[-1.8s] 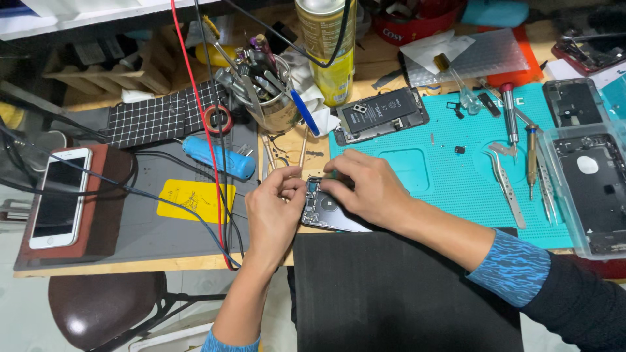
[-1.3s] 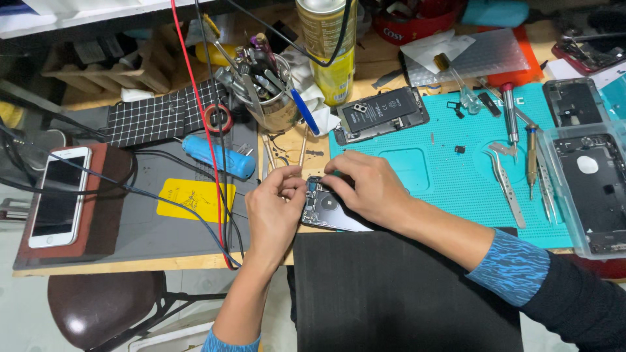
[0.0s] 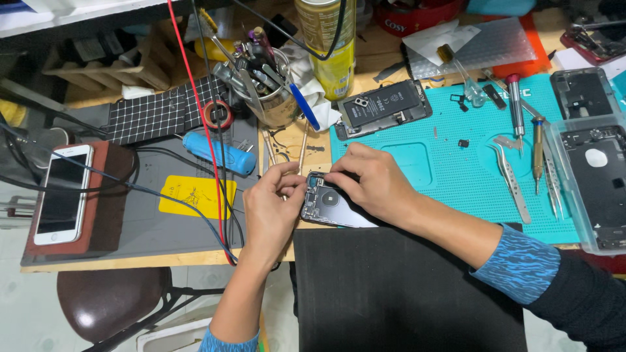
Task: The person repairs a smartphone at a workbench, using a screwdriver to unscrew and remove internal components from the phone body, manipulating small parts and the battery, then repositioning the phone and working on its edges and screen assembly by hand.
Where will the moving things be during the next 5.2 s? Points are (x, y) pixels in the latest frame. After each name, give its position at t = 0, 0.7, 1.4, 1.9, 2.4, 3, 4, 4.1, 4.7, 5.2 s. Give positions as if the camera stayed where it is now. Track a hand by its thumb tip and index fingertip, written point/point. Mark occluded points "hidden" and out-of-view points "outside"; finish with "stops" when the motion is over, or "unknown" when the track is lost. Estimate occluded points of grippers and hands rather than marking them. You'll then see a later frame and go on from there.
opened black phone body: (342, 203) (355, 200) (358, 201) (367, 190) (364, 168) (358, 236) (384, 260) (379, 260) (369, 252) (350, 223)
brown-handled precision screwdriver: (345, 175) (378, 151) (379, 151) (370, 148) (381, 110) (408, 117) (411, 141) (412, 141) (411, 138) (404, 138)
left hand: (303, 184)/(297, 166) (310, 174)/(311, 164) (323, 191)/(309, 155) (330, 173)/(317, 135) (324, 170)/(329, 104) (287, 193)/(353, 138) (314, 251)/(371, 149) (300, 244)/(373, 150) (279, 215)/(369, 153) (276, 199)/(321, 147)
right hand: (329, 179)/(335, 173) (360, 155)/(359, 148) (359, 161)/(361, 152) (353, 160)/(364, 164) (359, 125)/(350, 126) (379, 135)/(376, 142) (397, 172)/(393, 174) (397, 171)/(394, 175) (399, 159)/(387, 171) (407, 148)/(390, 143)

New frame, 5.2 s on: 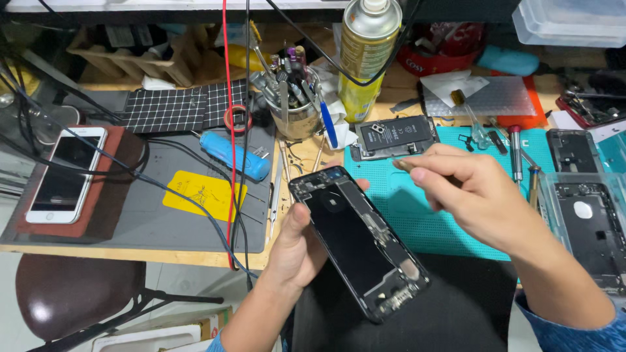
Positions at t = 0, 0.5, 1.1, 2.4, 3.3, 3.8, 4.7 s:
opened black phone body: (358, 242) (306, 214) (304, 210) (306, 212) (308, 213) (310, 210) (368, 247)
brown-handled precision screwdriver: (416, 169) (401, 202) (402, 204) (402, 204) (402, 205) (404, 202) (410, 190)
left hand: (295, 209)/(336, 166) (246, 191)/(291, 154) (244, 186)/(288, 153) (248, 188)/(291, 156) (250, 190)/(293, 157) (253, 187)/(294, 155) (302, 211)/(347, 165)
right hand: (418, 178)/(401, 171) (397, 210)/(390, 197) (401, 211)/(393, 199) (402, 210)/(395, 200) (401, 211)/(394, 200) (402, 209)/(397, 198) (394, 193)/(393, 177)

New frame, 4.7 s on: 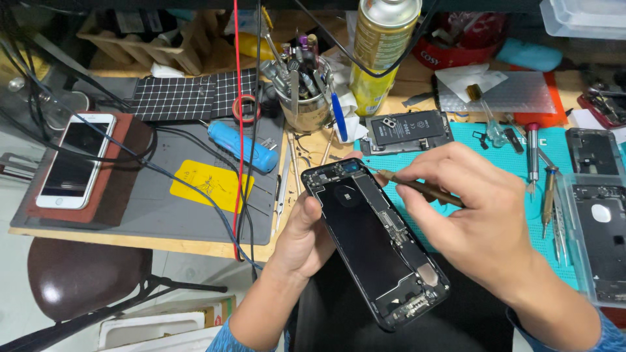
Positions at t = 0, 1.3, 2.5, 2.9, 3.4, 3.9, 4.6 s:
opened black phone body: (375, 243) (391, 250) (388, 244) (393, 236) (390, 230) (388, 227) (385, 216)
brown-handled precision screwdriver: (421, 187) (413, 192) (404, 189) (399, 188) (394, 184) (385, 182) (382, 177)
left hand: (309, 205)/(356, 159) (343, 236)/(365, 172) (355, 240)/(364, 169) (373, 248)/(366, 167) (376, 250)/(361, 162) (372, 247)/(356, 161) (373, 239)/(353, 156)
right hand: (404, 189)/(404, 173) (402, 196)/(399, 176) (394, 191)/(392, 175) (389, 193)/(387, 177) (383, 187)/(385, 168) (380, 183)/(384, 167) (375, 177)/(379, 162)

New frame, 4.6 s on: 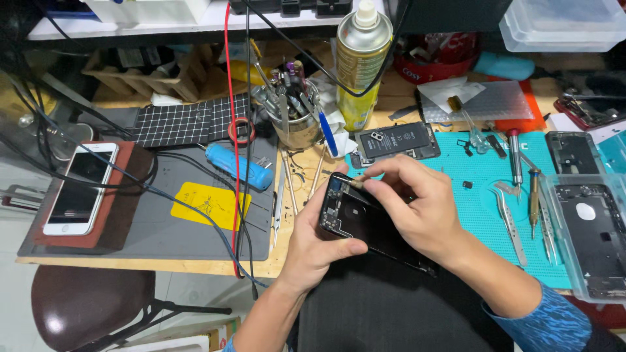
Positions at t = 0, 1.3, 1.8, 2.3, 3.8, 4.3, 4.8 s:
opened black phone body: (377, 226) (364, 220) (370, 229) (362, 226) (306, 218) (363, 224) (363, 224)
brown-handled precision screwdriver: (372, 188) (377, 187) (377, 181) (389, 180) (362, 163) (400, 176) (398, 173)
left hand: (365, 248)/(344, 169) (349, 240)/(335, 168) (350, 247)/(344, 173) (335, 243)/(335, 164) (294, 186)/(301, 168) (370, 186)/(372, 186) (360, 186)/(358, 184)
right hand: (366, 189)/(368, 174) (365, 191)/(363, 174) (373, 181)/(370, 169) (383, 186)/(377, 174) (348, 171)/(350, 168) (382, 188)/(382, 181) (380, 184)/(379, 175)

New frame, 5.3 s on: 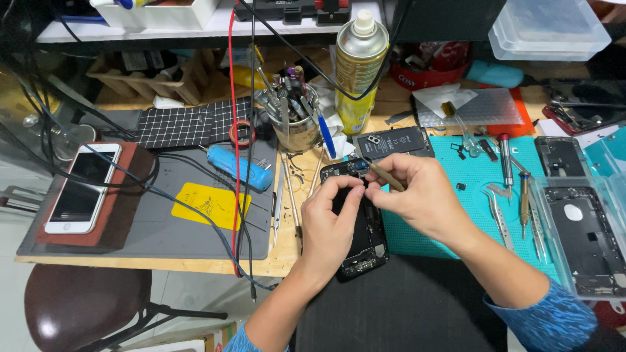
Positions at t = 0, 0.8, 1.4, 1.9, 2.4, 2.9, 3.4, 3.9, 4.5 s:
opened black phone body: (360, 223) (360, 210) (326, 187) (352, 208) (354, 210) stops
brown-handled precision screwdriver: (386, 177) (399, 167) (435, 146) (370, 165) (361, 164) stops
left hand: (359, 189)/(357, 183) (331, 186)/(320, 159) (292, 173)/(277, 147) (332, 183)/(326, 158) (337, 174)/(336, 157) (335, 169)/(336, 160) (333, 169)/(329, 163) (330, 168)/(329, 162) (328, 171)/(327, 163)
right hand: (370, 192)/(371, 181) (374, 173)/(384, 163) (409, 154)/(419, 145) (351, 176)/(361, 167) (345, 172)/(357, 163) (341, 169)/(355, 158) (341, 172)/(353, 159) (342, 183)/(348, 161) (337, 176)/(341, 166)

